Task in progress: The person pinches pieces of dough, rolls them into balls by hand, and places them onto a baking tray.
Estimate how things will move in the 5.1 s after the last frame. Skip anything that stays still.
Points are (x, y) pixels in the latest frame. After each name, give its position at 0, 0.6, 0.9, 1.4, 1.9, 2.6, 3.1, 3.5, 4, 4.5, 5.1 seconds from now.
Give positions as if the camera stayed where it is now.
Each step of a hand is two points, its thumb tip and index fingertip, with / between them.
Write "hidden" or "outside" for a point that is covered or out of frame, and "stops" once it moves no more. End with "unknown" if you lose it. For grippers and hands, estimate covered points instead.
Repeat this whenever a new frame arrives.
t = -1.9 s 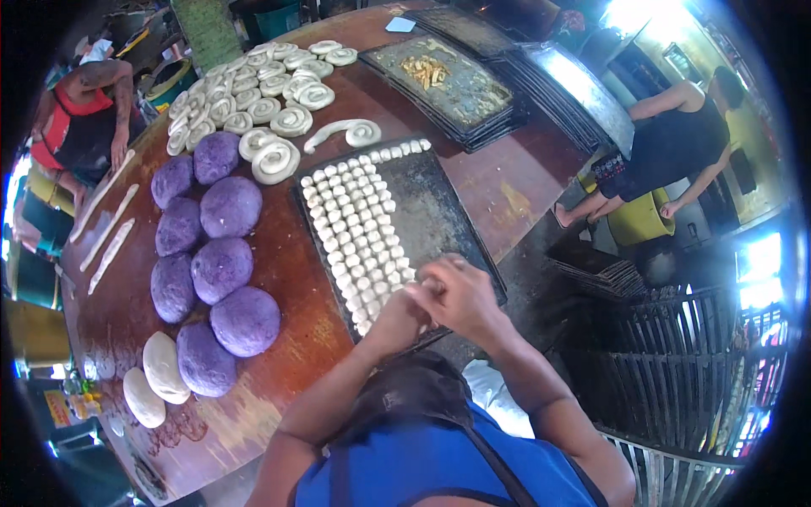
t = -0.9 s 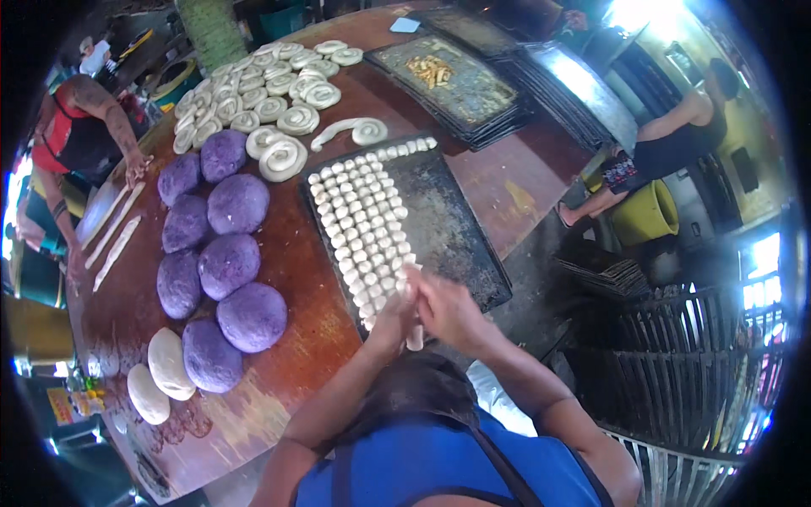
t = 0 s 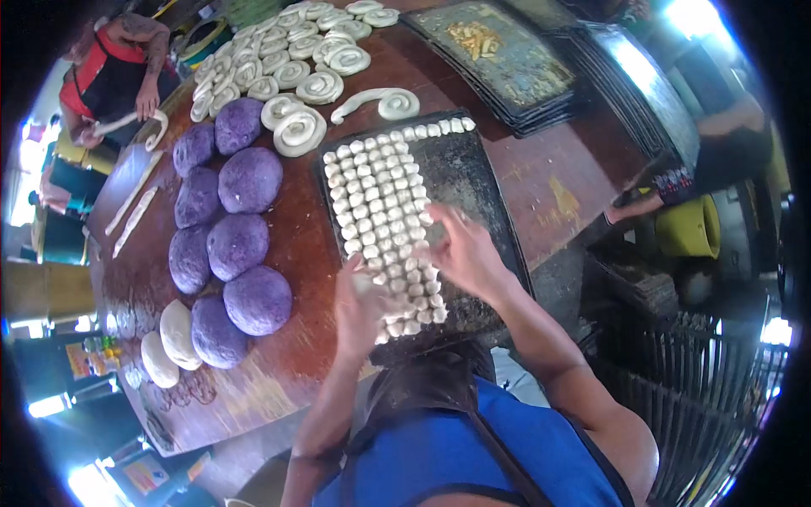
short white dough rope: (373, 292) (418, 303) (407, 335) (416, 340) (399, 329) (416, 337) (380, 325) (360, 311) (420, 335) (399, 323) (410, 337)
left hand: (382, 295)/(369, 262) (441, 321)/(449, 319) (392, 300)/(397, 307) (421, 331)/(427, 309) (376, 298)/(389, 297) (418, 346)/(425, 315) (356, 307)/(374, 301) (365, 297)/(375, 294) (429, 345)/(440, 334) (393, 315)/(401, 325) (424, 347)/(435, 332)
right hand: (422, 253)/(425, 230) (422, 305)/(436, 298) (432, 241)/(440, 236) (421, 348)/(422, 334) (438, 299)/(449, 299) (416, 350)/(413, 325) (436, 318)/(446, 316) (432, 261)/(438, 249) (421, 351)/(422, 330) (444, 273)/(448, 265) (414, 365)/(413, 340)

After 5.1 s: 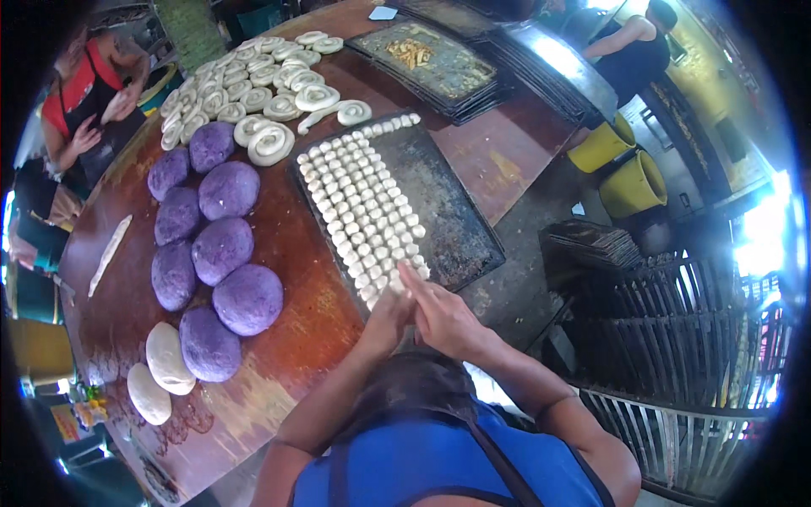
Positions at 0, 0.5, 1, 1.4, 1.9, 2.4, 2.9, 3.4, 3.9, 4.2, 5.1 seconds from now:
short white dough rope: (399, 286) (374, 270) (361, 284) (352, 295) (342, 307) (313, 323) (309, 324) (313, 334) (310, 327) (290, 325) hidden
coiled white dough rope: (283, 108) (283, 108) (283, 108) (283, 108) (283, 108) (283, 108) (283, 108) (282, 116) (243, 122) (290, 266) (334, 324)
left hand: (413, 297)/(419, 284) (373, 265)/(382, 276) (405, 316)/(408, 281) (423, 308)/(436, 303) (346, 305)/(357, 307) (316, 320)/(328, 320) (308, 326)/(310, 324) (313, 335)/(312, 332) (312, 329)/(308, 325) (290, 327)/(294, 322) (354, 312)/(343, 299)
right hand: (410, 306)/(404, 281) (424, 254)/(425, 247) (420, 322)/(412, 294) (412, 283)/(419, 274) (422, 259)/(428, 253) (444, 277)/(446, 263) (330, 111)/(331, 106) (275, 104)/(284, 93) (248, 135)/(240, 110) (277, 239)/(290, 224) (357, 312)/(353, 302)

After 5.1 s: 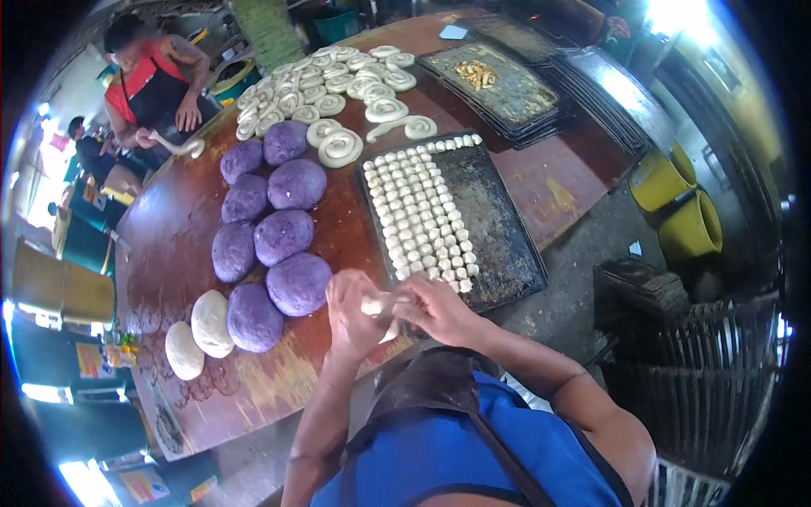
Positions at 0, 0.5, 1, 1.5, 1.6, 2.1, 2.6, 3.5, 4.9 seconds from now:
coiled white dough rope: (378, 314) (366, 319) (382, 297) (367, 302) (380, 309) (365, 298) (382, 268) (390, 257) (392, 253)
left hand: (398, 306)/(390, 292) (408, 352)/(425, 345) (400, 272)/(412, 279) (408, 287)/(409, 272) (427, 317)/(430, 297) (420, 291)/(430, 289) (373, 236)/(373, 230) (406, 230)/(418, 235) (395, 232)/(394, 223)
right hand: (400, 307)/(399, 298) (412, 346)/(405, 339) (467, 301)/(474, 293) (461, 290)/(472, 272) (439, 328)/(444, 303) (410, 257)/(421, 251) (432, 165)/(436, 157) (442, 177)/(449, 177) (444, 175)/(447, 160)

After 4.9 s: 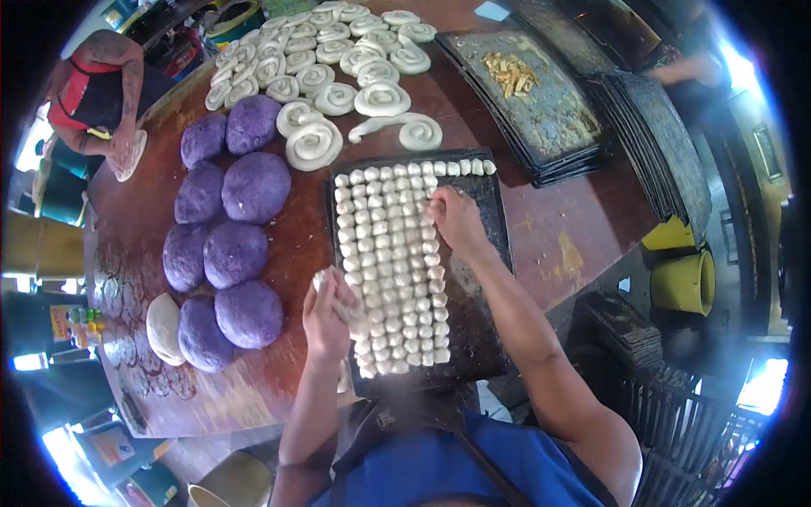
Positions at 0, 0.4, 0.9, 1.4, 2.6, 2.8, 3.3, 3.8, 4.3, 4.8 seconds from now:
coiled white dough rope: (347, 317) (336, 344) (340, 335) (343, 344) (341, 354) (367, 344) (346, 353) (345, 359) (350, 354) (343, 350)
left hand: (353, 295)/(353, 281) (381, 337)/(394, 313) (383, 307)/(392, 308) (389, 355)/(391, 312) (388, 351)/(394, 318) (389, 340)/(406, 327) (387, 322)/(390, 342) (383, 356)/(394, 336) (349, 324)/(363, 318) (379, 333)/(375, 299)
right hand: (432, 210)/(439, 191) (378, 346)/(381, 324) (438, 244)/(444, 242) (389, 364)/(383, 333) (390, 375)/(385, 352) (396, 343)/(394, 323) (441, 252)/(448, 250) (375, 368)/(368, 350) (420, 317)/(429, 321) (410, 340)/(425, 309)

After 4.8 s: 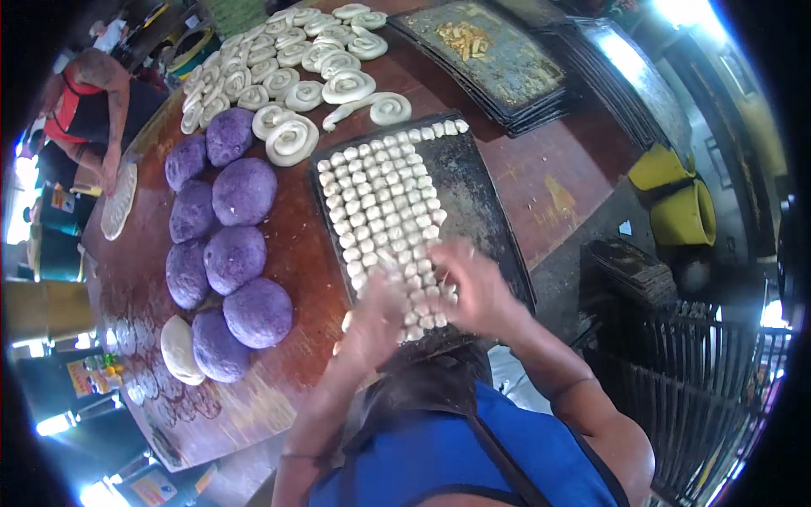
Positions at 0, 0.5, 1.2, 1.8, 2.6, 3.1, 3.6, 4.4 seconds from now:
coiled white dough rope: (352, 324) (345, 348) (354, 326) (367, 342) (350, 338) (354, 317) (360, 336) (361, 335)
left hand: (385, 301)/(376, 267) (420, 314)/(429, 316) (397, 311)/(391, 275) (393, 317)/(401, 311) (407, 339)/(417, 320) (355, 293)/(382, 307) (404, 325)/(391, 286) (415, 318)/(422, 320)
right hand: (418, 300)/(426, 266) (405, 303)/(415, 294) (420, 325)/(421, 299) (430, 311)/(438, 309) (411, 349)/(404, 329) (452, 297)/(458, 298) (427, 338)/(432, 316) (458, 272)/(466, 272)

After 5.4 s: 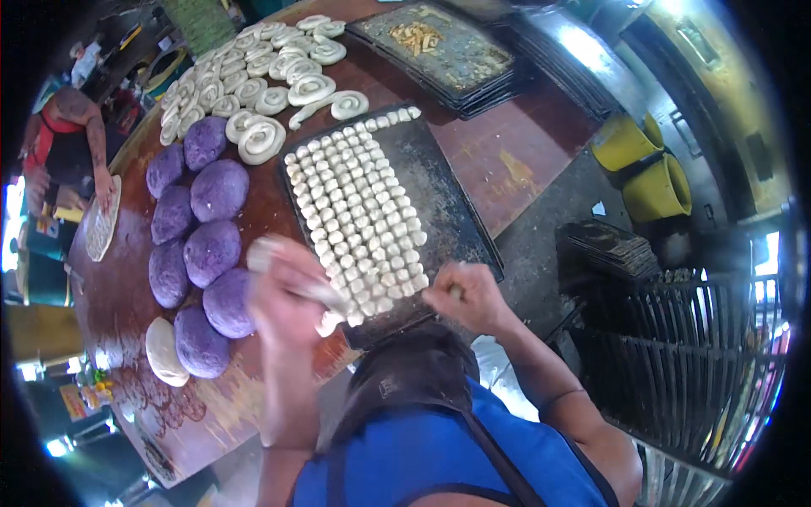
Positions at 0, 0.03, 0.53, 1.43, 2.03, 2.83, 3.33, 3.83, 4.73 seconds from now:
coiled white dough rope: (317, 294) (307, 284) (341, 309) (350, 291) (342, 321) (344, 293) (322, 303) (347, 248) (361, 253)
left hand: (315, 272)/(326, 284) (319, 266)/(329, 280) (385, 311)/(380, 275) (368, 279)/(376, 287) (380, 309)/(400, 308) (342, 286)/(336, 265) (357, 294)/(368, 285) (349, 260)/(361, 260) (345, 248)/(355, 241)
right hand: (425, 294)/(436, 292) (427, 281)/(437, 279) (402, 326)/(401, 307) (427, 271)/(432, 256) (381, 326)/(379, 307) (420, 295)/(424, 271) (344, 278)/(346, 264) (378, 140)/(381, 127) (375, 238)/(384, 238)

